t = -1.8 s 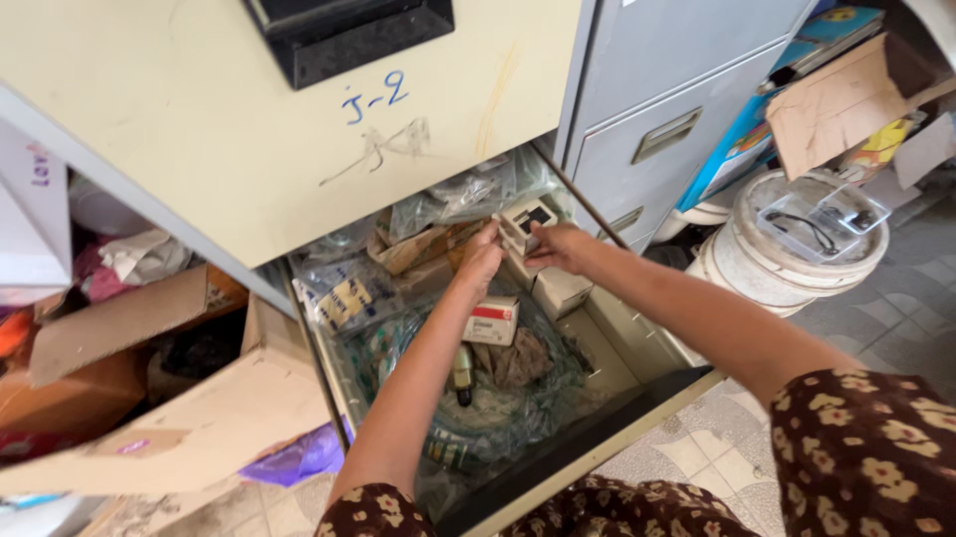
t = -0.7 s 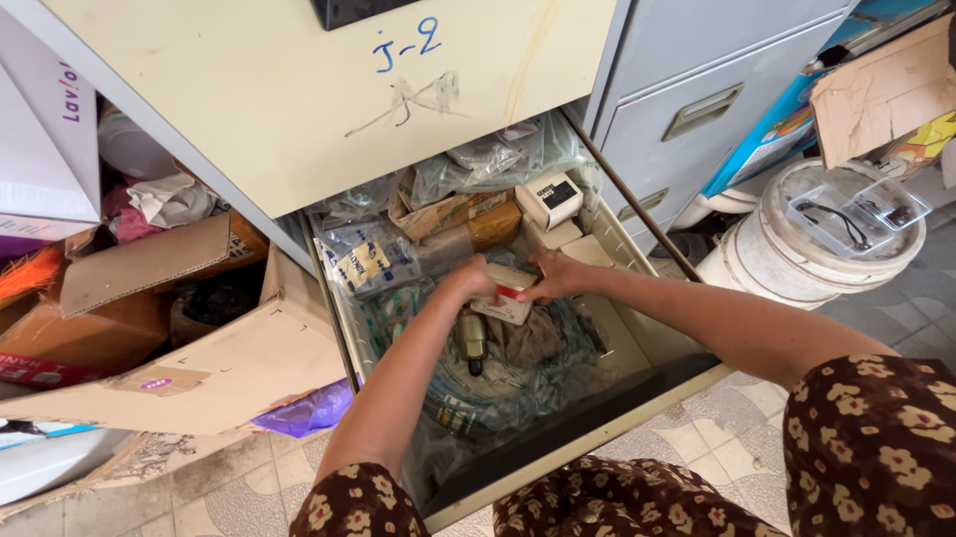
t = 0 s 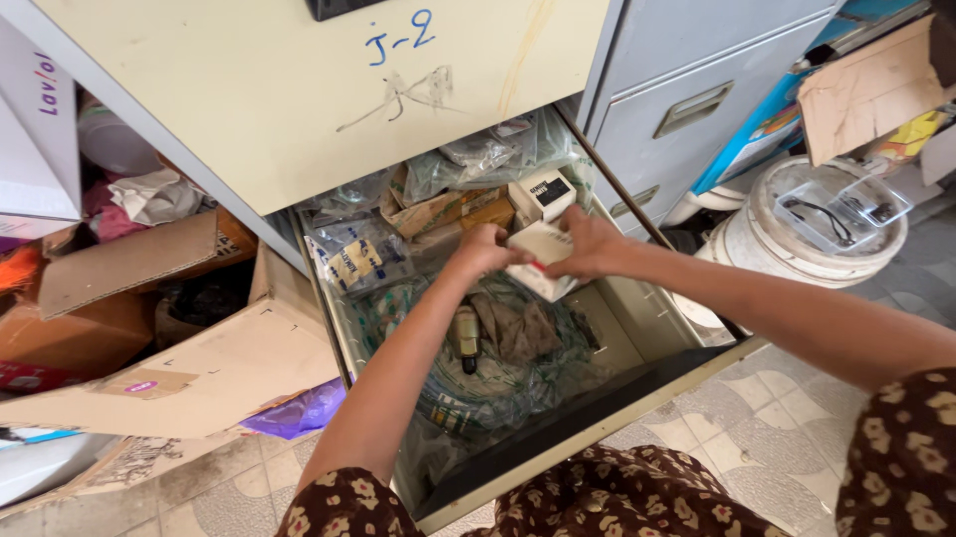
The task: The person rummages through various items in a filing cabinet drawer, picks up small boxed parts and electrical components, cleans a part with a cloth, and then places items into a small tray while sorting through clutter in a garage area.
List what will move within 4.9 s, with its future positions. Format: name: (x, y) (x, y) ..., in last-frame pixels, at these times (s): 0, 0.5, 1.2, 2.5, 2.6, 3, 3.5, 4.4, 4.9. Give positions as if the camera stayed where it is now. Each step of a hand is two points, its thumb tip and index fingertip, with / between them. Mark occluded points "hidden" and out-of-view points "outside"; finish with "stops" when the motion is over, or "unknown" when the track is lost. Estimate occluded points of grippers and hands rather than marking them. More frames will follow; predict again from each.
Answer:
white box with red stripe: (544, 260) (572, 235) (574, 227) (569, 243) stops
clear plastic bag of small parts: hidden hidden hidden (554, 268) (545, 261) (525, 247) (525, 231) (509, 196) (423, 233)
left hand: (526, 261)/(504, 242) (547, 282)/(557, 241) (533, 301)/(542, 277) (537, 293)/(534, 270) (539, 274)/(531, 268) (530, 244)/(531, 245) (510, 270)/(521, 227) (446, 183)/(457, 192) (374, 242)/(376, 244)
right hand: (553, 276)/(570, 232) (590, 275)/(596, 227) (579, 265)/(599, 253) (569, 248)/(557, 244) (566, 239)/(554, 228) (552, 259)/(540, 237) (557, 241)/(547, 227) (540, 219)/(534, 212) (452, 253)/(443, 244)

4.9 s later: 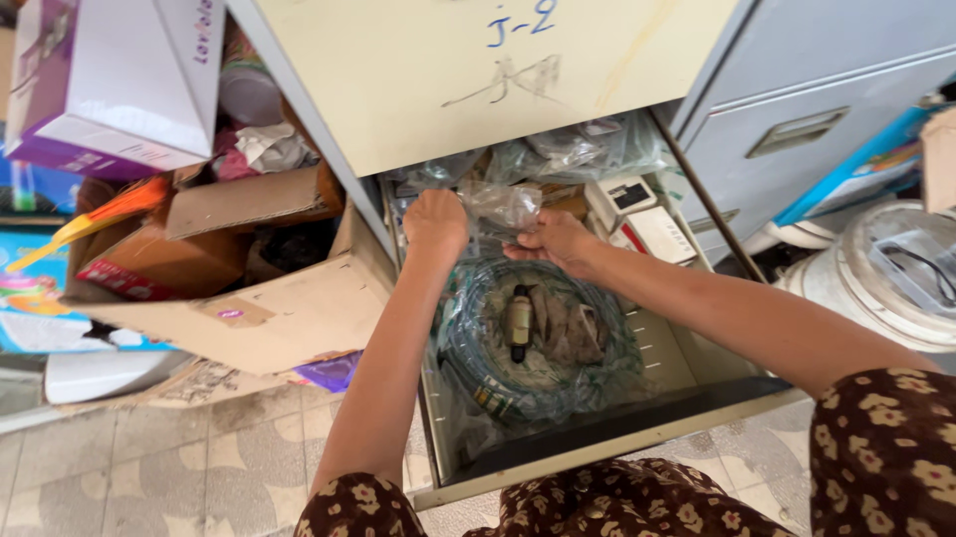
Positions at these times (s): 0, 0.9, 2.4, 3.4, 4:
clear plastic bag of small parts: (497, 212) (449, 202) stops
dirty gray-brown rag: (566, 327) (574, 327) (519, 231) (522, 243) (519, 233)
brass sensor with black tip: (520, 322) (520, 322) (497, 328) (503, 351) (499, 365)
left hand: (448, 214)/(449, 216) (454, 237)/(456, 235) (516, 219)/(512, 212) (530, 250)/(519, 226) (513, 231)/(522, 214)
right hand: (521, 236)/(513, 226) (546, 311)/(537, 275) (525, 345)/(510, 322) (495, 366)/(508, 323) (499, 345)/(511, 315)

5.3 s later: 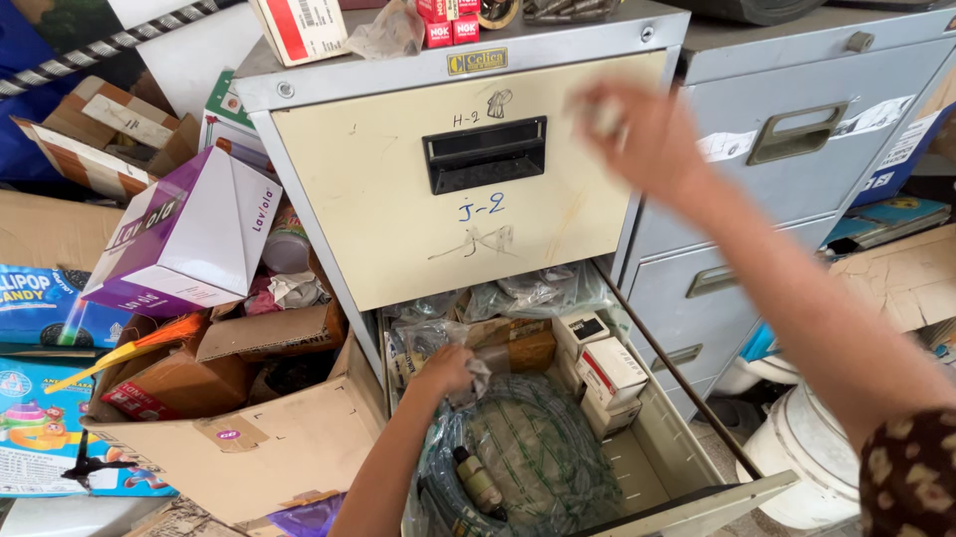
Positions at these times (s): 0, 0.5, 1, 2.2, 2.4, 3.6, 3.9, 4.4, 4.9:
dirty gray-brown rag: (471, 382) (462, 392) (480, 423) (473, 413) stops
cream box with black logo: (300, 27) (300, 27) (300, 27) outside outside (501, 234) (548, 296) (575, 363) (618, 422)
left hand: (472, 374)/(472, 365) (458, 381)/(461, 359) (478, 404)/(463, 379) (331, 173)/(377, 177) (289, 135)/(327, 124) (495, 270)/(465, 214) (541, 341)/(516, 276) (578, 407)/(557, 343) (611, 455)/(599, 401)
right hand: (581, 121)/(578, 114) outside/(509, 3) (407, 12)/outside unknown

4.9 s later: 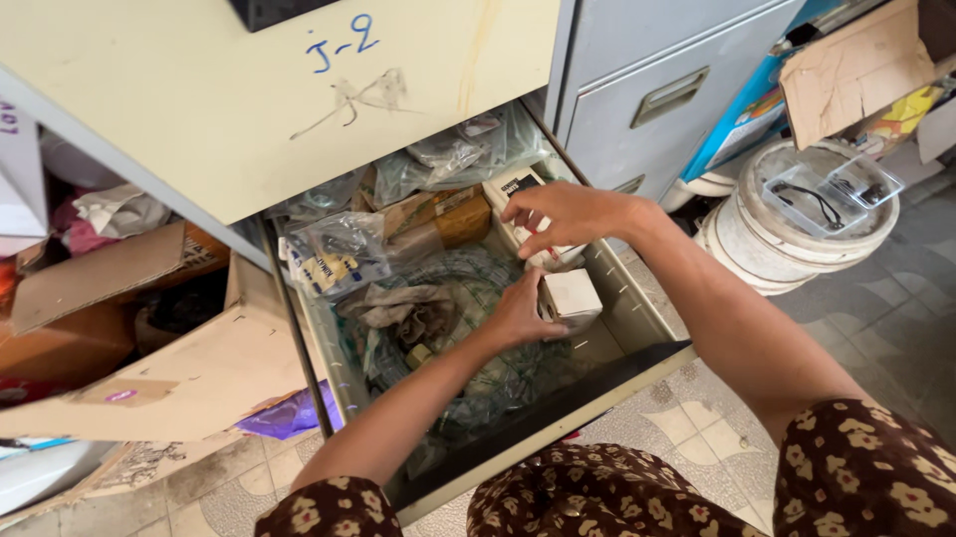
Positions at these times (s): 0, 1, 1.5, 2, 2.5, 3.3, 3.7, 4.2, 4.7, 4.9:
cream box with black logo: (569, 298) (584, 298) (585, 294) (592, 303) stops
left hand: (564, 329)/(547, 275) (596, 315)/(579, 302) (590, 333)/(586, 323) (579, 330)/(579, 321) (501, 267)/(490, 254) outside outside outside outside outside
right hand: (522, 255)/(509, 219) (523, 253)/(516, 224) (530, 254)/(523, 232) (532, 269)/(521, 247) (507, 223)/(493, 201) outside outside outside outside outside

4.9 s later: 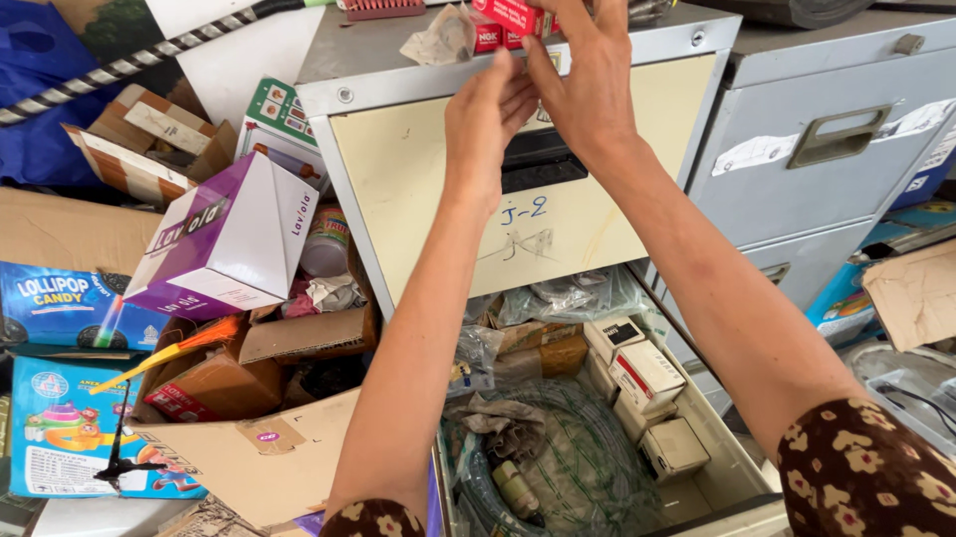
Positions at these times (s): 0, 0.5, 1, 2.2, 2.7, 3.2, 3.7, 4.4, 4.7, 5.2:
red NGK spark plug boxes: (511, 13) (565, 155) (595, 307) (628, 386) (652, 444) (664, 484) (689, 512) (678, 508) (666, 486) (672, 491)
left hand: (502, 59)/(524, 61) (568, 156)/(574, 149) (600, 310)/(598, 284) (635, 428)/(627, 401) (626, 493)/(628, 502) (644, 484)/(658, 495) (652, 499)/(674, 502) (660, 508)/(677, 505) (650, 516)/(660, 504) (651, 517)/(664, 505)
right hand: (532, 43)/outside (582, 222)/(582, 187) (610, 277)/(595, 259) (629, 384)/(614, 365) (665, 463)/(648, 438) (678, 479)/(653, 457) (662, 426)/(645, 405) (665, 432)/(650, 414) (689, 452)/(675, 453) (702, 471)/(705, 477)

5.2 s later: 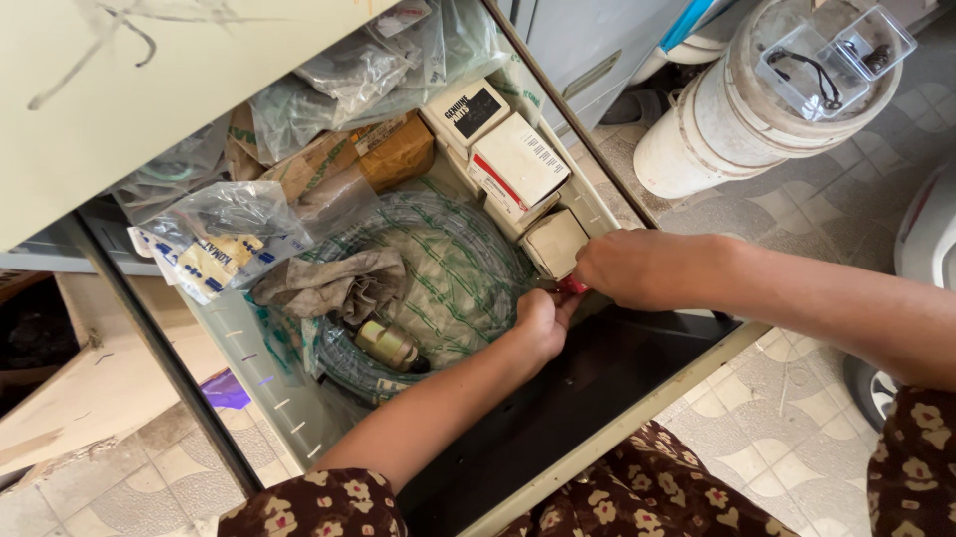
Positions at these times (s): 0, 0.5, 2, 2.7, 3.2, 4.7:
red NGK spark plug boxes: (572, 285) (579, 283) (599, 277) stops

